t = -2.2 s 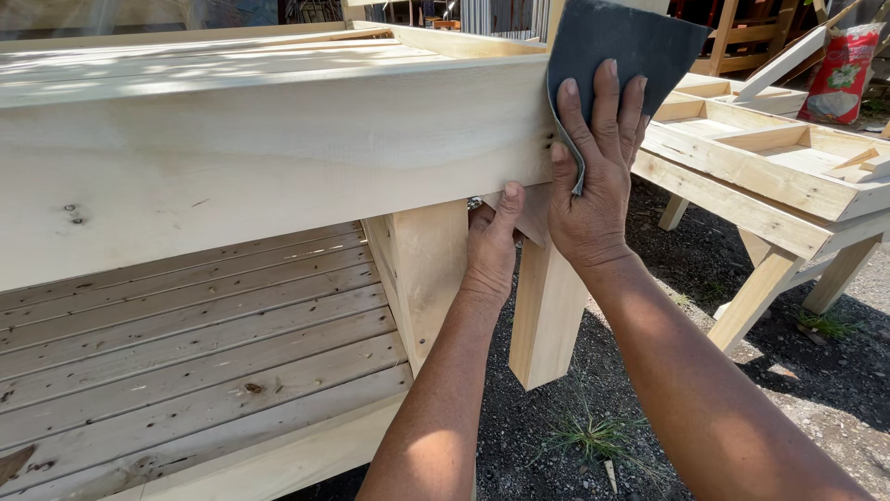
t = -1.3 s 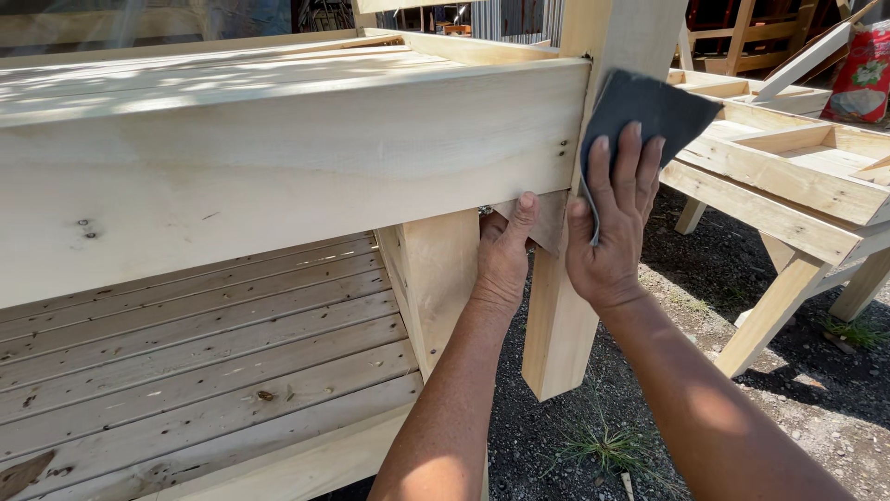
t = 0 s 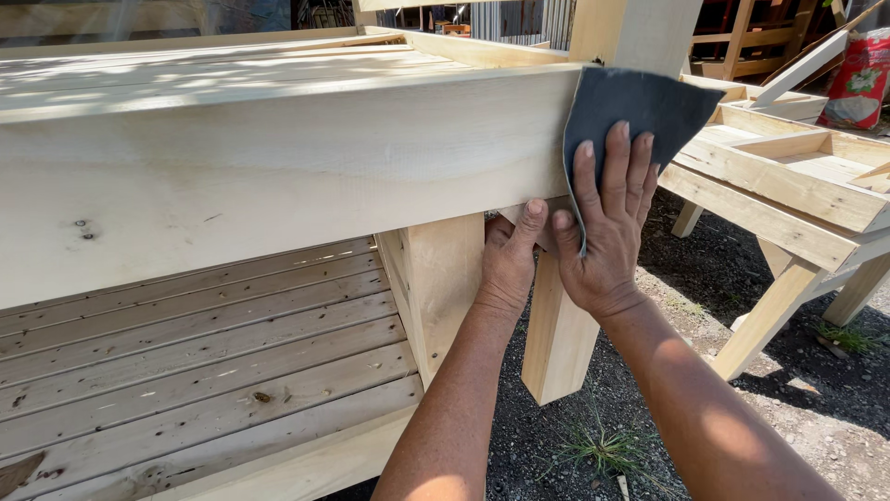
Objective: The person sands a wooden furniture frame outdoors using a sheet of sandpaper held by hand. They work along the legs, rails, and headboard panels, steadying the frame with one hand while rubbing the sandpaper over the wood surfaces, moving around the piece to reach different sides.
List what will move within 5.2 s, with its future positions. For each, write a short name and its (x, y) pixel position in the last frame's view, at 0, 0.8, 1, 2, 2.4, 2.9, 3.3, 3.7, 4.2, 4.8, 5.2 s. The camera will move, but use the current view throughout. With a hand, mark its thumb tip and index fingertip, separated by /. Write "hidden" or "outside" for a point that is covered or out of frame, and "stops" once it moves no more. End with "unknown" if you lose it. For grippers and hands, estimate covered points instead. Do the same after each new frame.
dark gray sandpaper sheet: (633, 132) (631, 142) (675, 20) (600, 353) (592, 371) (588, 381) (601, 339) (667, 146) (677, 113) (671, 184) (586, 292)
left hand: (539, 202)/(541, 208) (541, 201)/(544, 199) (542, 200)/(542, 204) (537, 194)/(542, 206) (531, 195)/(533, 208) (528, 201)/(532, 213) (529, 200)/(530, 223) (530, 207)/(533, 220) (529, 204)/(532, 211) (530, 198)/(531, 202) (514, 281)/(542, 254)
right hand: (558, 207)/(581, 143) (561, 209)/(582, 144) (626, 56)/outside (610, 328)/(586, 312) (592, 324)/(560, 324) (591, 321)/(558, 323) (609, 302)/(575, 301) (692, 121)/(634, 119) (712, 86)/(653, 75) (718, 188)/(659, 167) (658, 296)/(602, 266)

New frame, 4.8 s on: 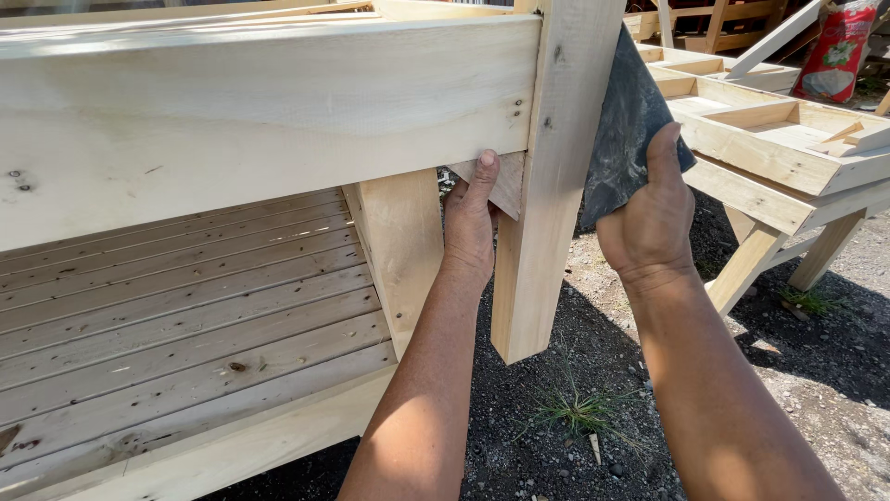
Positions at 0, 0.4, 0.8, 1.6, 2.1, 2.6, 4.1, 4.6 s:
dark gray sandpaper sheet: (626, 139) (547, 248) (489, 279) (498, 309) (490, 311) (490, 297) (486, 236) (512, 248)
left hand: (493, 159)/(498, 166) (478, 239)/(507, 215) (481, 296)/(479, 276) (504, 306)/(486, 274) (496, 292)/(486, 271) (492, 283)/(505, 279) (488, 234)/(510, 247) (535, 262)/(512, 228)
right hand: (668, 140)/(616, 124) (614, 248)/(563, 224) (565, 274)/(530, 265) (579, 144)/(546, 161) (583, 145)/(549, 168) (585, 144)/(555, 174) (589, 145)/(553, 176) (593, 145)/(556, 179)

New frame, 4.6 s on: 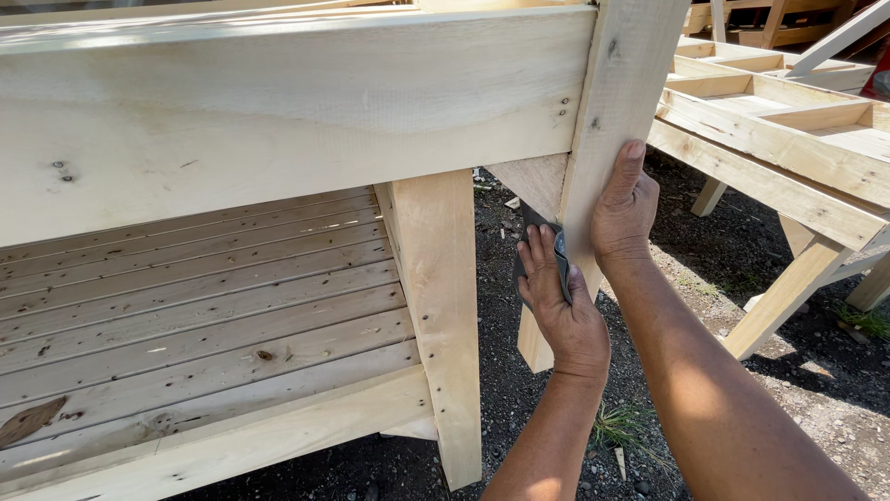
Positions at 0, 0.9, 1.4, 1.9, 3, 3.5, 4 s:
dark gray sandpaper sheet: (545, 253) (541, 276) (541, 252) (526, 232) (518, 258) (536, 249) (534, 264)
left hand: (569, 269)/(547, 232) (560, 288)/(533, 260) (561, 261)/(534, 233) (537, 224)/(556, 224) (520, 262)/(541, 271) (550, 250)/(530, 220) (549, 271)/(527, 242)

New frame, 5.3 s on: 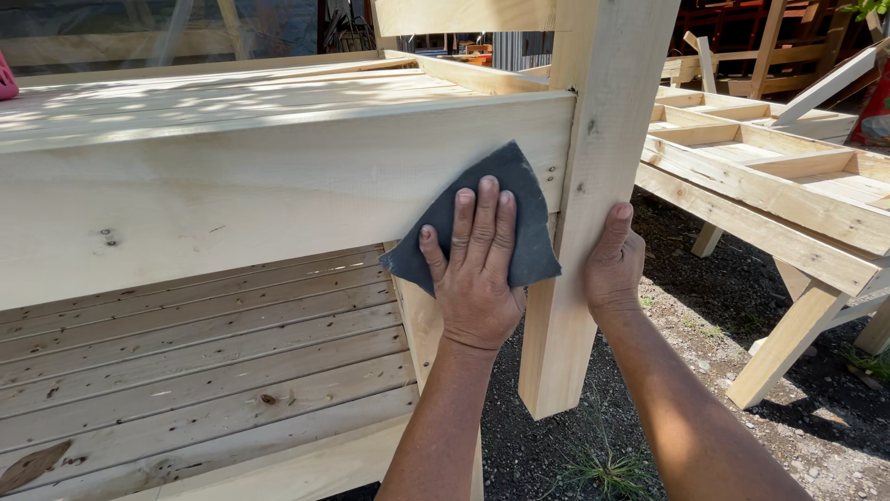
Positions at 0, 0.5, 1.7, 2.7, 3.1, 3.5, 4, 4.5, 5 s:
dark gray sandpaper sheet: (477, 227) (459, 216) (449, 183) (531, 217) (534, 215) (531, 82) (531, 223) (539, 173) (540, 109)
left hand: (525, 247)/(513, 192) (515, 237)/(490, 186) (479, 216)/(475, 142) (568, 243)/(568, 208) (562, 232)/(564, 208) (585, 101)/(582, 90) (557, 240)/(560, 204) (574, 194)/(570, 159) (581, 120)/(581, 91)

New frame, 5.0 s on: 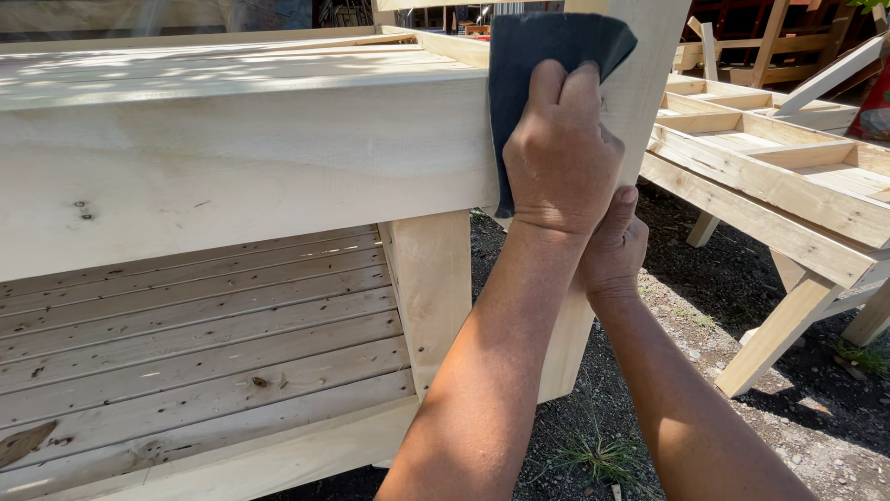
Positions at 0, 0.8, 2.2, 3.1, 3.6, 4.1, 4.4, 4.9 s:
dark gray sandpaper sheet: (547, 86) (550, 94) (526, 245) (528, 228) (531, 193) (523, 263) (471, 227) (513, 283)
left hand: (589, 98)/(590, 67) (590, 113)/(591, 83) (555, 253)/(558, 226) (556, 239)/(560, 208) (564, 210)/(566, 181) (547, 270)/(555, 249) (512, 247)/(521, 219) (532, 291)/(542, 271)

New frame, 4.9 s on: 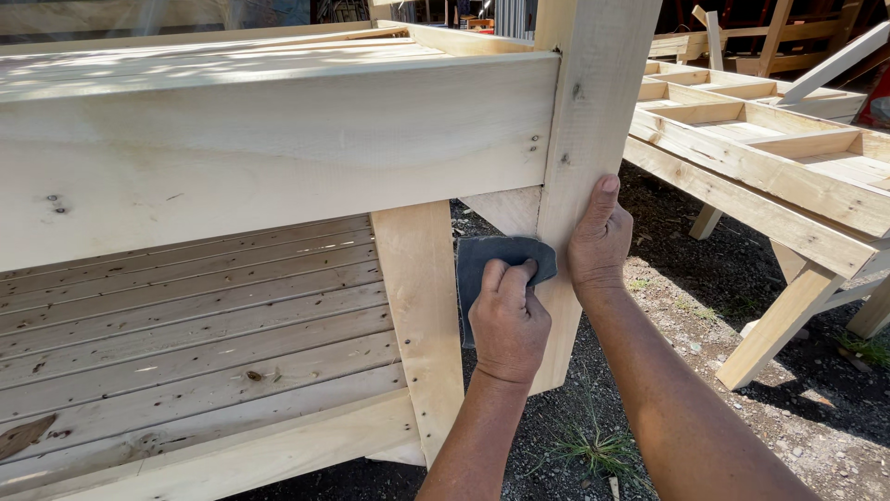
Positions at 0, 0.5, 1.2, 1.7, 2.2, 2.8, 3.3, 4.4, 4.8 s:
dark gray sandpaper sheet: (501, 276) (532, 183) (512, 216) (513, 216) (510, 238) (508, 256) (508, 251) (513, 194) (514, 233)
left hand: (520, 283)/(530, 263) (557, 194)/(565, 170) (539, 232)/(543, 207) (540, 238)/(545, 209) (541, 251)/(542, 228) (537, 257)/(542, 233) (537, 256)/(541, 232) (549, 216)/(547, 195) (544, 243)/(549, 212)

